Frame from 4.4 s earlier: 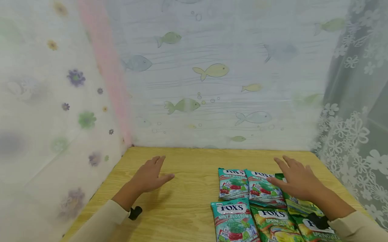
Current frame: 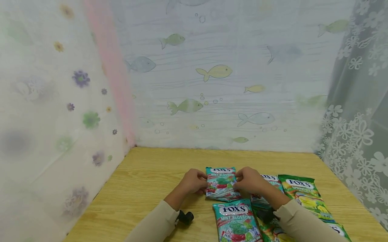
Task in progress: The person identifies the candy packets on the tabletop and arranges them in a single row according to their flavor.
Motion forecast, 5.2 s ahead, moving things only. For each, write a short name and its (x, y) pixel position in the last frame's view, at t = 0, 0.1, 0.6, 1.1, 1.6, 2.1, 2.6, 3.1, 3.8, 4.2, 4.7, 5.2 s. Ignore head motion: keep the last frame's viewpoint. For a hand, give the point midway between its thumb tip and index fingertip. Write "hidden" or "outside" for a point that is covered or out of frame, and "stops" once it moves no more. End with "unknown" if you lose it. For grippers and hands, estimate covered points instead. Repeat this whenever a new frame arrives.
teal Fox's Mint Blossom candy packet: (222, 184) (221, 183) (216, 177) (207, 169) (198, 164) (188, 159) (174, 156) (164, 155) (157, 160) (157, 162) stops
left hand: (208, 182) (207, 181) (203, 174) (194, 166) (186, 161) (174, 156) (161, 154) (150, 155) (142, 160) (143, 163) (142, 164) (141, 165)
right hand: (231, 181) (231, 181) (226, 176) (217, 168) (209, 163) (198, 157) (184, 155) (173, 158) (163, 166) (164, 167) stops

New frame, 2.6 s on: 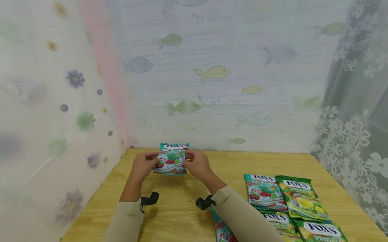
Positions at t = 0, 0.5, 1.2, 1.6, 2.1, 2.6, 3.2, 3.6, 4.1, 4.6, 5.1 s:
teal Fox's Mint Blossom candy packet: (172, 159) (161, 158) (154, 163) (154, 165) (153, 167) (153, 169) (154, 169) (154, 169) (155, 172) stops
left hand: (158, 156) (147, 157) (138, 163) (140, 165) (138, 167) (137, 168) (137, 169) (137, 169) (138, 163) (145, 152) (156, 148)
right hand: (182, 157) (170, 160) (160, 168) (161, 169) (160, 171) (160, 172) (160, 172) (160, 172) (161, 168) (166, 166) (172, 167)

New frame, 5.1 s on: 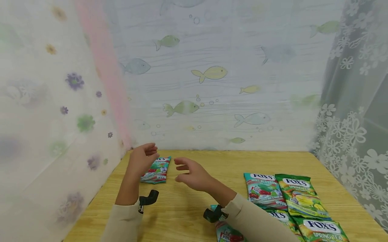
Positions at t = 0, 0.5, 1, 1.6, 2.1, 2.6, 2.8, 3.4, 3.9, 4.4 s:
teal Fox's Mint Blossom candy packet: (230, 233) (230, 233) (230, 233) (230, 233) (230, 233) (230, 233) (232, 226) (233, 225) (231, 224) (228, 222)
left hand: (155, 148) (166, 149) (182, 157) (200, 178) (211, 197) (213, 208) (212, 210) (214, 217) (213, 214) (211, 215)
right hand: (172, 167) (182, 171) (201, 178) (218, 186) (235, 197) (242, 202) (243, 205) (244, 214) (241, 213) (240, 211)

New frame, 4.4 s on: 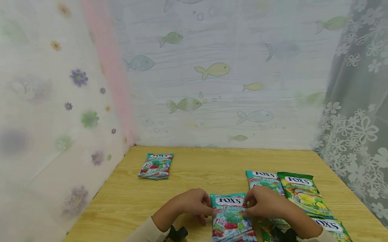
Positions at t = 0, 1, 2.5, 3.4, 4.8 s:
teal Fox's Mint Blossom candy packet: (232, 218) (230, 216) (226, 203) (220, 186) (200, 165)
left hand: (212, 212) (215, 216) (212, 201) (206, 182) (186, 160)
right hand: (241, 208) (239, 209) (236, 193) (231, 177) (213, 159)

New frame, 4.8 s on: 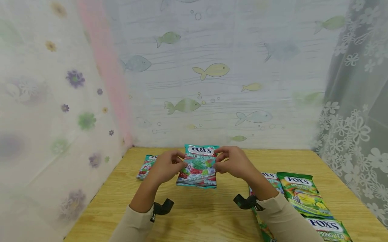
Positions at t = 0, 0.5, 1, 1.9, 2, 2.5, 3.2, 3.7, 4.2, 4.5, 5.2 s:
teal Fox's Mint Blossom candy packet: (199, 166) (192, 162) (188, 159) (184, 158) (184, 159) (183, 160) (183, 164) (182, 166) stops
left hand: (185, 161) (179, 157) (175, 155) (171, 156) (170, 157) (170, 159) (170, 162) (170, 163) (170, 164) (169, 165) (167, 167)
right hand: (212, 159) (204, 156) (199, 154) (194, 157) (194, 157) (193, 160) (193, 164) (192, 167) (192, 169) stops

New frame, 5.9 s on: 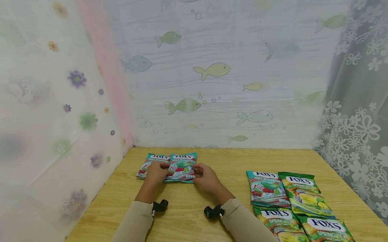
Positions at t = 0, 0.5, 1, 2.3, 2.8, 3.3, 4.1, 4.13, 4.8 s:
left hand: (168, 167) (168, 168) (167, 166) (183, 159) (196, 160) (211, 166) (235, 169) (235, 169) (244, 176)
right hand: (190, 172) (190, 173) (191, 170) (207, 158) (227, 158) (249, 162) (268, 166) (269, 167) (276, 171)

